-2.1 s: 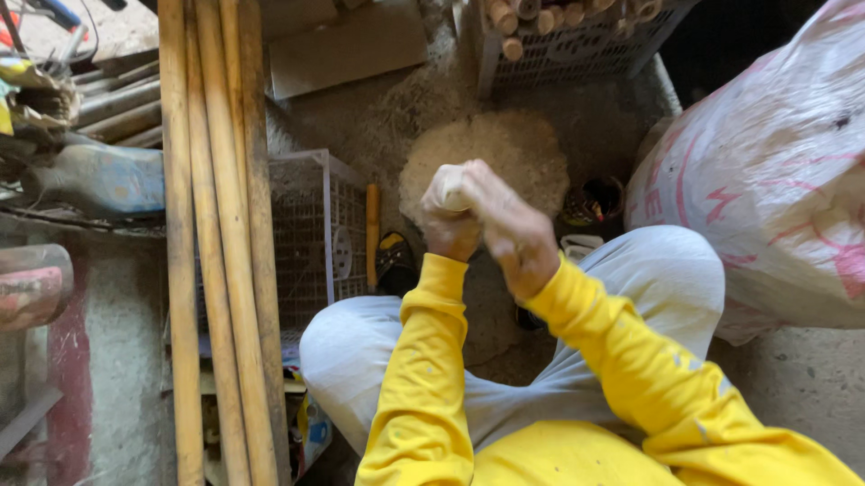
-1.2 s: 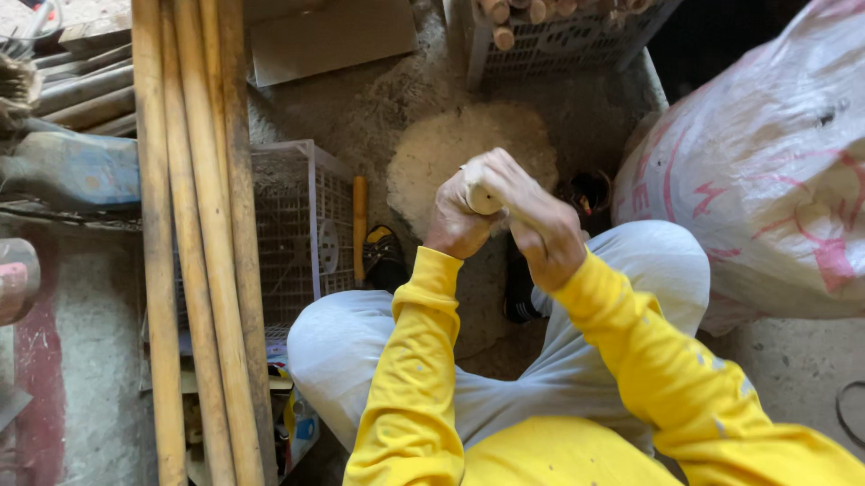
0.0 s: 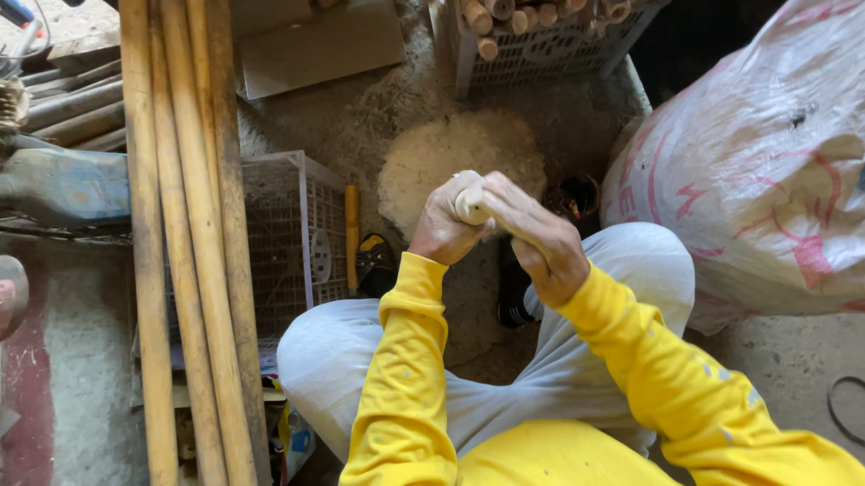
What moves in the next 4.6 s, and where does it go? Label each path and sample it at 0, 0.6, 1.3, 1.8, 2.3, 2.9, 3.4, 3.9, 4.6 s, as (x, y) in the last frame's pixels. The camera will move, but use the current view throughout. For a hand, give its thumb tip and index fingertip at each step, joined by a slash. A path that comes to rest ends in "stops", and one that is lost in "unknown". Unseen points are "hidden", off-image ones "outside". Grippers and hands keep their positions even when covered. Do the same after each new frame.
short wooden handle: (472, 208) (464, 194) (465, 202) (475, 197) (464, 201) (470, 191) (469, 182) (463, 173) (466, 189)
small piece of sandpaper: (473, 198) (527, 199) (450, 159) (508, 144) (452, 192) (479, 166) (460, 187) (451, 191) (441, 169)
left hand: (500, 225)/(496, 198) (482, 208)/(469, 169) (502, 195)/(479, 175) (499, 190)/(486, 182) (499, 184)/(481, 168) (495, 182)/(473, 165) (500, 179)/(482, 170) (489, 175)/(475, 162) (496, 183)/(479, 176)
right hand: (513, 228)/(482, 191) (568, 242)/(543, 203) (484, 222)/(461, 169) (552, 184)/(530, 139) (483, 224)/(460, 184) (491, 206)/(474, 167) (494, 210)/(469, 175) (480, 216)/(457, 179) (469, 212)/(444, 169)

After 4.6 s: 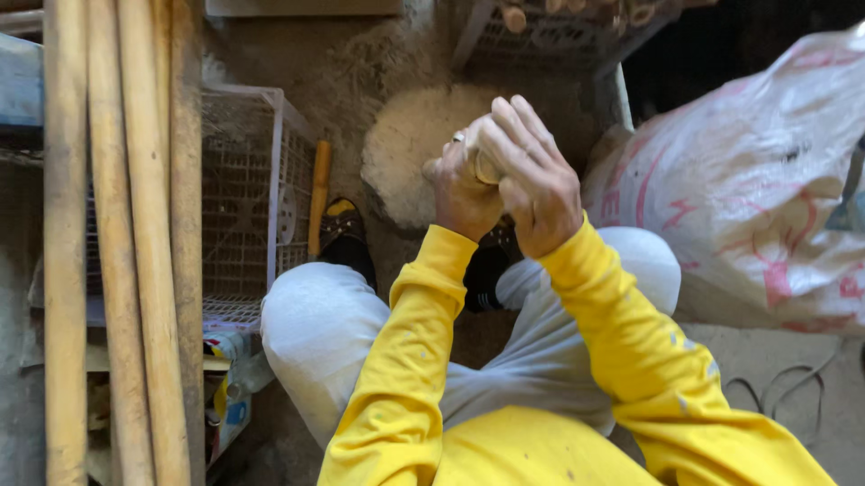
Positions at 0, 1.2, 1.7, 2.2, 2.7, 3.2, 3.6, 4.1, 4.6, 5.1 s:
small piece of sandpaper: (484, 139) (463, 157) (467, 155) (458, 187) (454, 194) (465, 185) (464, 166) (468, 152) (469, 149) (459, 162)
left hand: (519, 165)/(502, 154) (506, 151)/(491, 138) (508, 171)/(496, 150) (508, 160)/(496, 147) (503, 164)/(493, 148) (506, 165)/(496, 147) (508, 171)/(500, 155) (513, 170)/(488, 130) (509, 157)/(497, 151) (513, 155)/(501, 139)
right hand: (506, 192)/(488, 140) (497, 210)/(479, 164) (492, 205)/(475, 155) (492, 213)/(467, 166) (488, 210)/(462, 171) (494, 215)/(471, 177) (499, 210)/(470, 167) (496, 186)/(477, 137) (494, 205)/(476, 157) (495, 208)/(468, 166)

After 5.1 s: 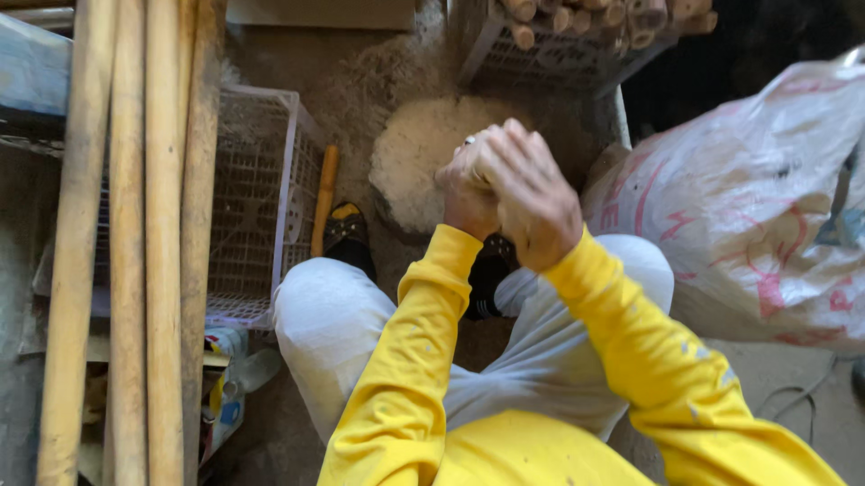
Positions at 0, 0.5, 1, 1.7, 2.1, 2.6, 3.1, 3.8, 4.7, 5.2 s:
small piece of sandpaper: (473, 162) (475, 188) (479, 177) (501, 140) (534, 106) (487, 171) (473, 194) (483, 163) (469, 172) (468, 188)
left hand: (522, 161)/(511, 145) (521, 169)/(510, 165) (519, 167)/(512, 149) (518, 170)/(510, 152) (518, 175)/(506, 152) (518, 163)/(515, 157) (520, 174)/(520, 164) (525, 169)/(518, 147) (525, 166)/(514, 149) (529, 169)/(518, 156)
right hand: (505, 208)/(482, 166) (507, 210)/(486, 167) (515, 202)/(496, 161) (521, 193)/(503, 154) (564, 153)/(550, 101) (516, 204)/(494, 167) (525, 213)/(487, 172) (523, 207)/(495, 165) (501, 224)/(475, 174) (503, 217)/(479, 174)

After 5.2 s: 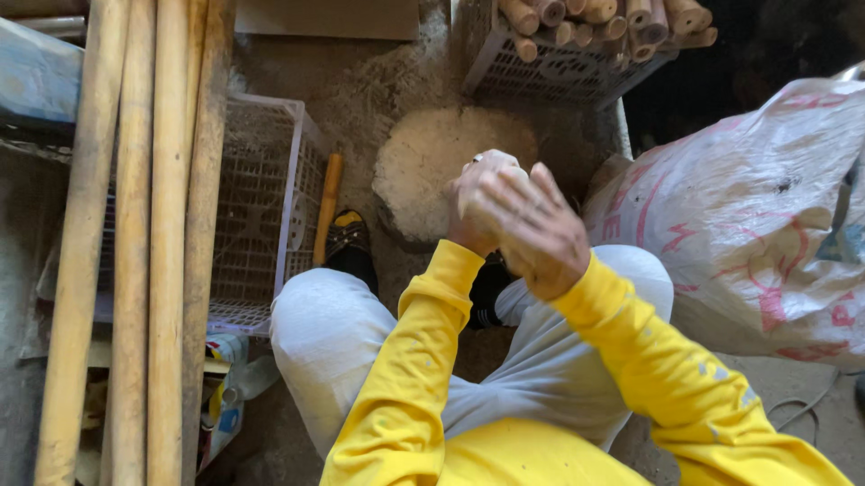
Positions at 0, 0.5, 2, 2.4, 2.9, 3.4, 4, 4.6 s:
short wooden handle: hidden (504, 176) (473, 178) (492, 186) (488, 173) (493, 183) (467, 183) (491, 193)
small piece of sandpaper: (472, 200) (472, 201) (511, 211) (494, 138) (513, 206) (503, 160) (502, 188) (495, 166)
left hand: (532, 181)/(521, 168) (530, 180)/(520, 171) (501, 181)/(490, 170) (521, 183)/(510, 161) (515, 164)/(502, 161) (522, 167)/(513, 163) (501, 173)/(480, 162) (523, 192)/(507, 162)
right hand: (506, 229)/(483, 186) (510, 227)/(489, 190) (544, 245)/(523, 212) (525, 197)/(509, 154) (548, 241)/(530, 201) (535, 213)/(520, 170) (526, 242)/(513, 198) (531, 219)/(510, 173)

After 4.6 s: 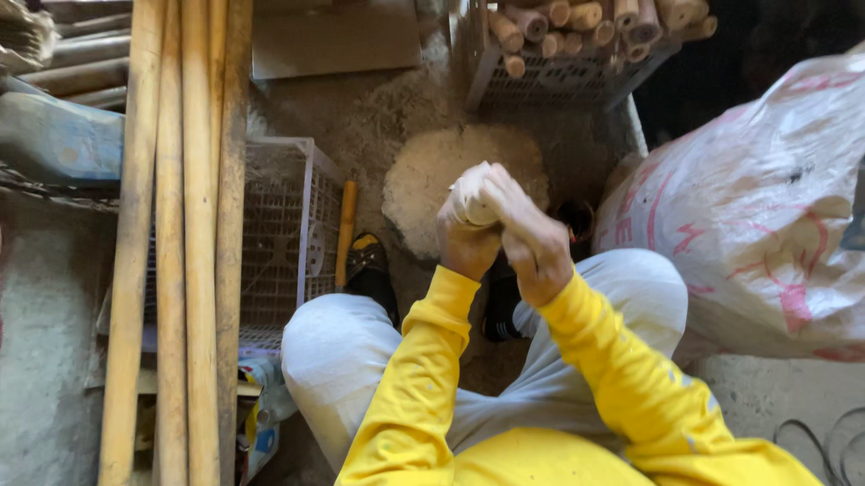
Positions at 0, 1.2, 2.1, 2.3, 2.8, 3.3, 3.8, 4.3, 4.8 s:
short wooden handle: (480, 211) (477, 208) (474, 206) (480, 209) (484, 220) (477, 195) (502, 214) (512, 228) (498, 227)
small piece of sandpaper: (472, 188) (469, 178) (500, 249) (528, 220) (485, 206) (544, 213) (493, 174) (499, 201) (504, 209)
left hand: (511, 208)/(493, 180) (503, 208)/(486, 175) (496, 211)/(491, 197) (497, 217)/(496, 202) (515, 229)/(512, 208) (504, 204)/(486, 177) (532, 212)/(520, 186) (528, 234)/(527, 205) (520, 237)/(520, 213)
right hand: (511, 236)/(487, 193) (506, 237)/(485, 192) (538, 285)/(515, 248) (561, 267)/(544, 230) (526, 241)/(498, 200) (582, 263)/(562, 221) (532, 229)/(505, 183) (544, 243)/(516, 201) (550, 251)/(524, 216)

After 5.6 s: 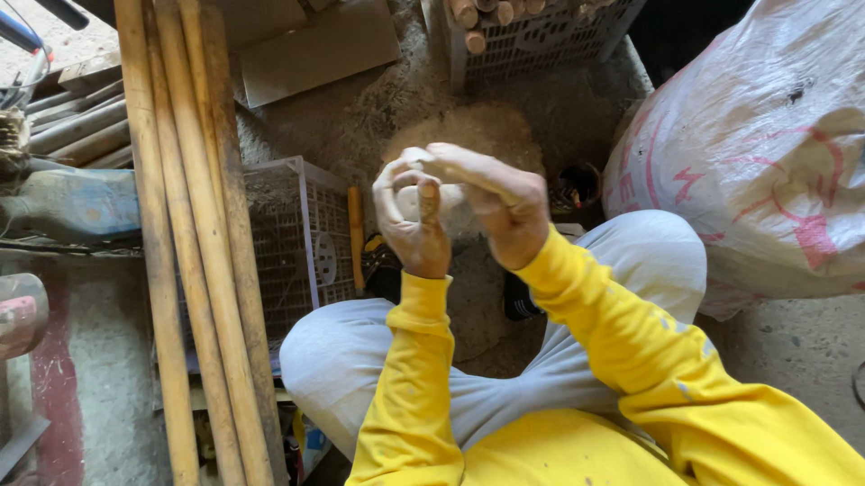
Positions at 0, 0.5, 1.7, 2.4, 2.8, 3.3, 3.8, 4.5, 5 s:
short wooden handle: (453, 198) (473, 189) (425, 185) (462, 195) (480, 193) (489, 185) (500, 182) (509, 191) (524, 206)
small piece of sandpaper: (420, 158) (443, 147) (372, 221) (406, 202) (459, 200) (428, 198) (429, 191) (434, 189) (431, 195)
left hand: (432, 178)/(403, 158) (472, 154)/(448, 116) (370, 227)/(354, 223) (415, 208)/(401, 189) (472, 210)/(461, 190) (441, 204)/(430, 179) (445, 198)/(435, 176) (451, 200)/(440, 178) (452, 201)/(433, 177)
right hand: (480, 185)/(451, 156) (488, 151)/(468, 134) (428, 164)/(422, 153) (485, 176)/(468, 158) (508, 170)/(502, 155) (513, 167)/(508, 156) (532, 155)/(528, 153) (548, 179)/(536, 170) (558, 210)/(546, 186)

